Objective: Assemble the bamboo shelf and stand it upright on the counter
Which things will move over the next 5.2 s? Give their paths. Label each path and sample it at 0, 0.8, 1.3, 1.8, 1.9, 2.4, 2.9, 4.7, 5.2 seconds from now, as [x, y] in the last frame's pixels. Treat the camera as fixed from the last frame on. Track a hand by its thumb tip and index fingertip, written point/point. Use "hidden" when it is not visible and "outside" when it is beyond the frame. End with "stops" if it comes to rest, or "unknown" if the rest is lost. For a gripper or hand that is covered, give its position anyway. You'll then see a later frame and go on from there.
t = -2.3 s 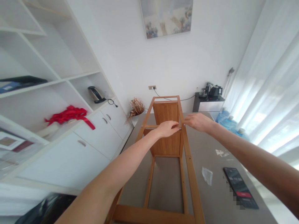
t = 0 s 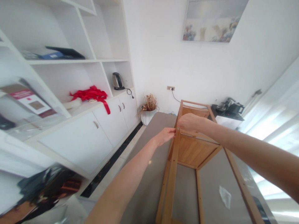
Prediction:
left hand: [179, 135]/[184, 134] [180, 134]/[183, 133] [186, 136]/[180, 140] [173, 128]/[172, 134] [172, 125]/[171, 129] [178, 122]/[175, 124] [180, 121]/[177, 125] [179, 124]/[177, 124] [178, 132]/[175, 136]
right hand: [182, 129]/[183, 129] [179, 131]/[182, 135] unknown

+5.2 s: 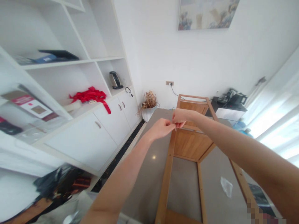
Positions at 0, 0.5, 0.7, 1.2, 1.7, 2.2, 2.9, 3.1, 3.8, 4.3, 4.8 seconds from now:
small metal hex key: [176, 127] [172, 122] [175, 120] [181, 128] [174, 123] [176, 120] [173, 125] [174, 122] [173, 119] [173, 125] [176, 120]
left hand: [174, 127]/[171, 132] [170, 122]/[168, 124] [173, 120]/[172, 121] [172, 119]/[171, 122] [173, 125]/[170, 130] [176, 119]/[175, 119] [174, 128]/[170, 132] [172, 122]/[169, 125] [172, 120]/[171, 123] [173, 128]/[170, 133] [175, 119]/[175, 119]
right hand: [176, 126]/[175, 127] [174, 120]/[174, 120] [176, 120]/[174, 121] [179, 124]/[181, 126] [176, 122]/[180, 126] [178, 122]/[174, 123] [174, 124]/[176, 128] [175, 121]/[179, 125] [178, 124]/[177, 126] [174, 125]/[176, 128] [180, 122]/[175, 122]

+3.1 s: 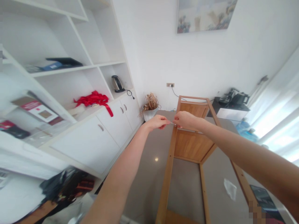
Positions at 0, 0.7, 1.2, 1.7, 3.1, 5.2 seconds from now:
bamboo shelf: [192, 152] [192, 152] [192, 152] [192, 152] [192, 152] [198, 153]
left hand: [171, 123]/[168, 126] [171, 121]/[170, 124] [172, 129]/[169, 134] [174, 120]/[173, 121] [178, 137]/[180, 132] [185, 125]/[185, 127]
right hand: [174, 122]/[178, 126] [177, 125]/[176, 127] [173, 126]/[175, 129] [179, 123]/[174, 124] [176, 125]/[180, 125] [230, 131]/[226, 135]

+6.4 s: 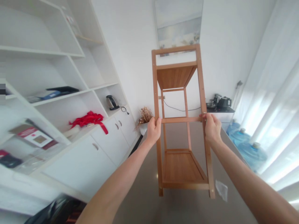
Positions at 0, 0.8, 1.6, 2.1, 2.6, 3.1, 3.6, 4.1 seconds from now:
bamboo shelf: [180, 121] [178, 129] [178, 135] [183, 133] [179, 134] [177, 131] [171, 127] [173, 126]
small metal hex key: hidden [198, 150] [201, 153] [188, 150] [171, 147] [166, 144] [199, 129] [197, 160]
left hand: [160, 119]/[159, 124] [158, 145]/[158, 146] [160, 148]/[158, 145] [176, 166]/[178, 152] [159, 128]/[158, 130] [161, 129]/[162, 130] [168, 138]/[167, 140] [160, 139]/[161, 139]
right hand: [208, 115]/[203, 118] [200, 154]/[199, 158] [203, 156]/[200, 159] [210, 144]/[208, 147] [174, 151]/[170, 155] [166, 146]/[165, 151] [201, 130]/[198, 133] [198, 162]/[197, 168]

